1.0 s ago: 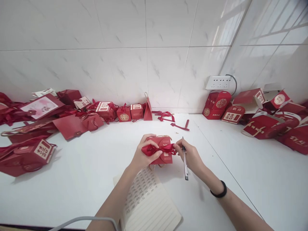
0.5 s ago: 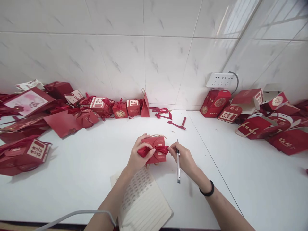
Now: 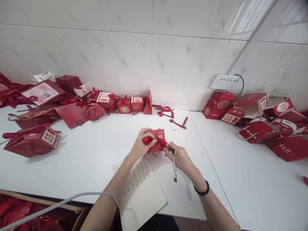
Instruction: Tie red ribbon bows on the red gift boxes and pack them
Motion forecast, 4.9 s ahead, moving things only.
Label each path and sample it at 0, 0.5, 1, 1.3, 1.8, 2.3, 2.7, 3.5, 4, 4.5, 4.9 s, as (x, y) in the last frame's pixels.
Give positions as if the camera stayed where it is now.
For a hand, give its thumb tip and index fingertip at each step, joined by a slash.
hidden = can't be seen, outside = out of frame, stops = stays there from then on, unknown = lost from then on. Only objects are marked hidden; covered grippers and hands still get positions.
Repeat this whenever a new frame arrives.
clear pen with black ends: (174, 166) (174, 168) (175, 169) (175, 167) (178, 166) (179, 166) (181, 167) (189, 180) (171, 163) (167, 162) (164, 162)
right hand: (165, 149)/(168, 153) (165, 151)/(167, 156) (168, 154)/(171, 159) (170, 154)/(172, 158) (170, 152)/(173, 158) (171, 154)/(175, 160) (173, 156)/(176, 161) (182, 167)/(184, 171) (176, 158)/(175, 154) (148, 158)/(150, 166) (151, 161)/(153, 171)

